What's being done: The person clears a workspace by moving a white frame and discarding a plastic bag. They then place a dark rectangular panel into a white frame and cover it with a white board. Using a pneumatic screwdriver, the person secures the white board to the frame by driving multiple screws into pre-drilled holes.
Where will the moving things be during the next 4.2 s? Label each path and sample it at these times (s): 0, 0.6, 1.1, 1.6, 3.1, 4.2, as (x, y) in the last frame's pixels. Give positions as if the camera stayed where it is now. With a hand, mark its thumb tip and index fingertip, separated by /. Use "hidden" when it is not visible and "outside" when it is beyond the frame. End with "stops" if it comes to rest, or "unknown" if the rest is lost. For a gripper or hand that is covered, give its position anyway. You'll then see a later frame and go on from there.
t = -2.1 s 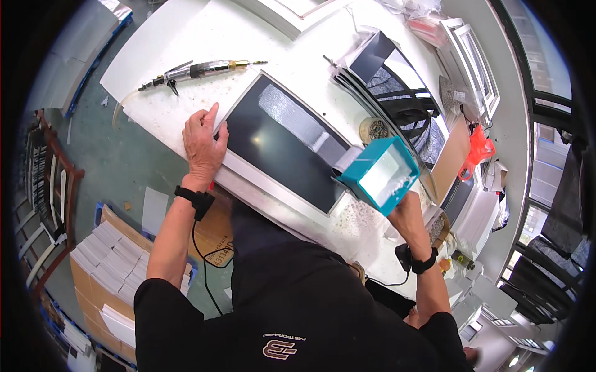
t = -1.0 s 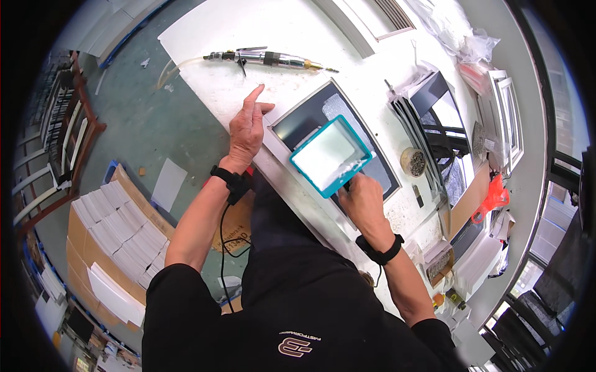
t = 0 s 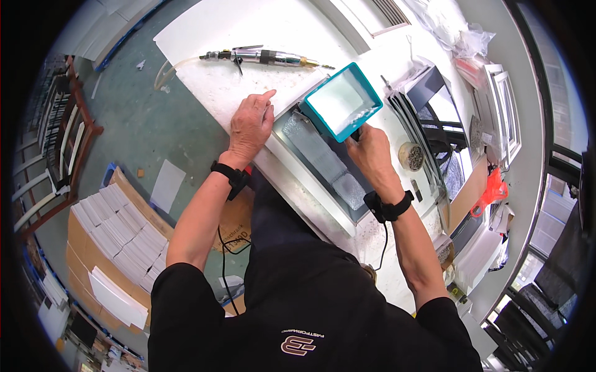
teal glue roller: (340, 104) (409, 218) (452, 269) (435, 273) (430, 270) (430, 270)
left hand: (269, 108)/(273, 92) (265, 108)/(270, 93) (257, 102)/(262, 89) (249, 98)/(254, 86) (443, 210)/(454, 204) (449, 201)/(451, 190)
right hand: (345, 138)/(355, 137) (400, 241)/(402, 239) (429, 276)/(429, 278) (412, 276)/(414, 278) (459, 243)/(456, 240) (453, 223)/(446, 224)

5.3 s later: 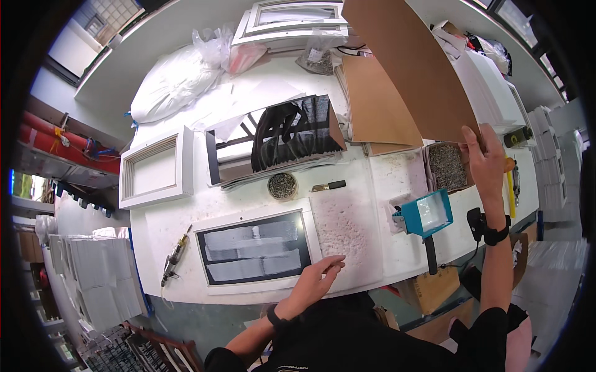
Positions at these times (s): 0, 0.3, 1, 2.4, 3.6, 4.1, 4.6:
white board with brown back: (414, 65) (304, 127) (251, 307) (262, 271) (273, 222) (250, 247) (254, 244)
left hand: (338, 267)/(343, 256) (301, 273)/(312, 259) (193, 312)/(204, 302) (198, 288)/(203, 272) (205, 288)/(202, 283) (211, 290)/(210, 284) (212, 282)/(206, 266)
right hand: (463, 129)/(465, 132) (420, 219)/(414, 209) (323, 314)/(308, 320) (337, 276)/(345, 251) (319, 232)/(325, 210) stops

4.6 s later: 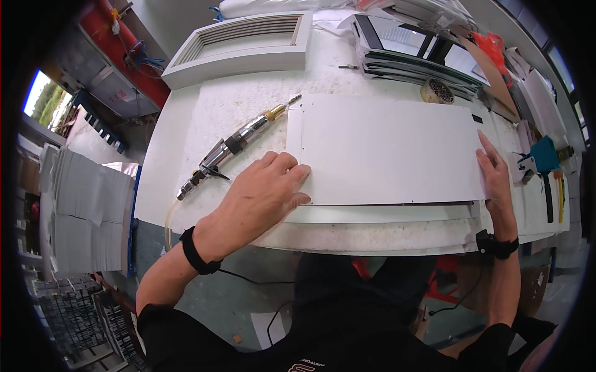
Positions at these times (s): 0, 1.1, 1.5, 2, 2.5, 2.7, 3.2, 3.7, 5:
white board with brown back: (396, 152) (381, 163) (379, 164) (396, 157) (381, 168) (383, 170) (378, 153) (372, 151) (392, 161)
left hand: (301, 205)/(305, 167) (287, 206)/(301, 121) (281, 206)/(296, 120) (413, 166)/(420, 121) (442, 159)/(443, 123) (441, 158)/(440, 122) (425, 187)/(423, 139) (347, 205)/(356, 168) (304, 228)/(312, 204)
right hand: (480, 152)/(478, 135) (458, 161)/(458, 144) (451, 170)/(456, 148) (451, 170)/(458, 149) (451, 190)/(459, 152) (457, 207)/(462, 161) (453, 201)/(459, 156) (439, 199)/(442, 149) (350, 194)/(327, 118)

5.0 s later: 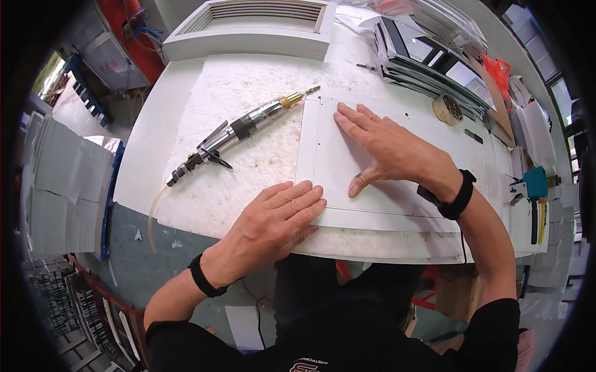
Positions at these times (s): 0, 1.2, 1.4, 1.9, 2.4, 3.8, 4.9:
pneumatic screwdriver: (242, 127) (243, 128) (222, 139) (198, 28) (540, 93) (529, 155) (528, 155)
handful of small screws: hidden hidden hidden hidden hidden (451, 111) (442, 155)
left hand: (307, 229)/(322, 205) (309, 227)/(316, 213) (304, 233)/(309, 220) (272, 252)/(279, 239) (260, 240)/(275, 224) (443, 104)/(443, 100) (425, 145)/(427, 141)
right hand: (357, 197)/(342, 115) (267, 129)/(240, 105) (253, 140)/(230, 126) (214, 53)/(222, 33) (543, 61)/(533, 59) (521, 139)/(520, 139) (522, 141)/(518, 139)

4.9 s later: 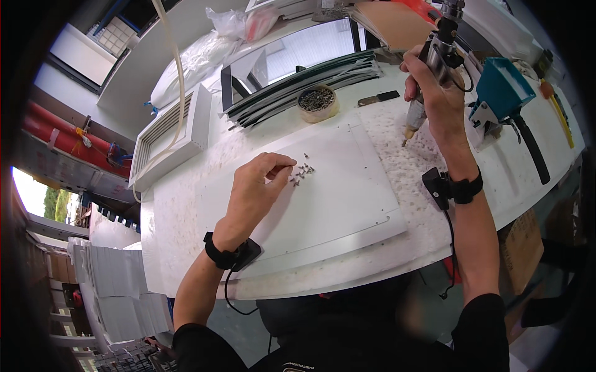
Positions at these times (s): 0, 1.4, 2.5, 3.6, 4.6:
pneumatic screwdriver: (431, 70) (432, 182) (440, 158) (420, 154) (442, 160)
small screw: (292, 166) (336, 229) (376, 221) hidden (376, 222)
left hand: (289, 171)/(292, 164) (327, 230)/(331, 221) (365, 229)/(375, 214) (368, 244)/(366, 210) (280, 185)/(283, 175)
right hand: (410, 58)/(408, 59) (463, 115)/(433, 113) (371, 164)/(383, 150) (353, 183)/(363, 162) (435, 129)/(408, 104)

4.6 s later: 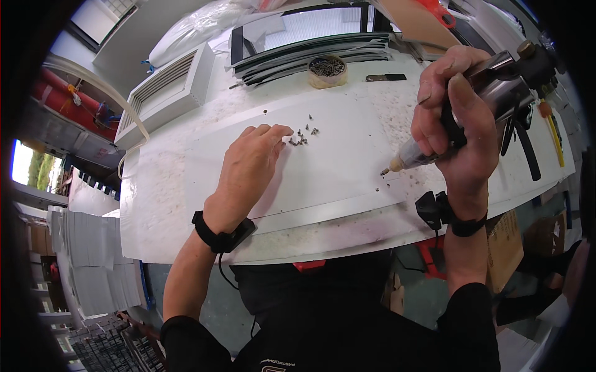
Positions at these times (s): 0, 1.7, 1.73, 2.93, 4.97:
pneumatic screwdriver: (466, 112) (428, 90) (429, 85) (365, 14) (351, 21)
small screw: (288, 140) (328, 166) (327, 164) (347, 95) (349, 97)
left hand: (281, 142)/(285, 133) (325, 170)/(318, 157) (324, 167)/(317, 154) (336, 102)/(339, 89) (329, 129)/(344, 111)
right hand: (463, 83)/(439, 63) (473, 36)/(438, 27) (476, 33)/(441, 24) outside/(334, 16) (315, 9)/(323, 26)

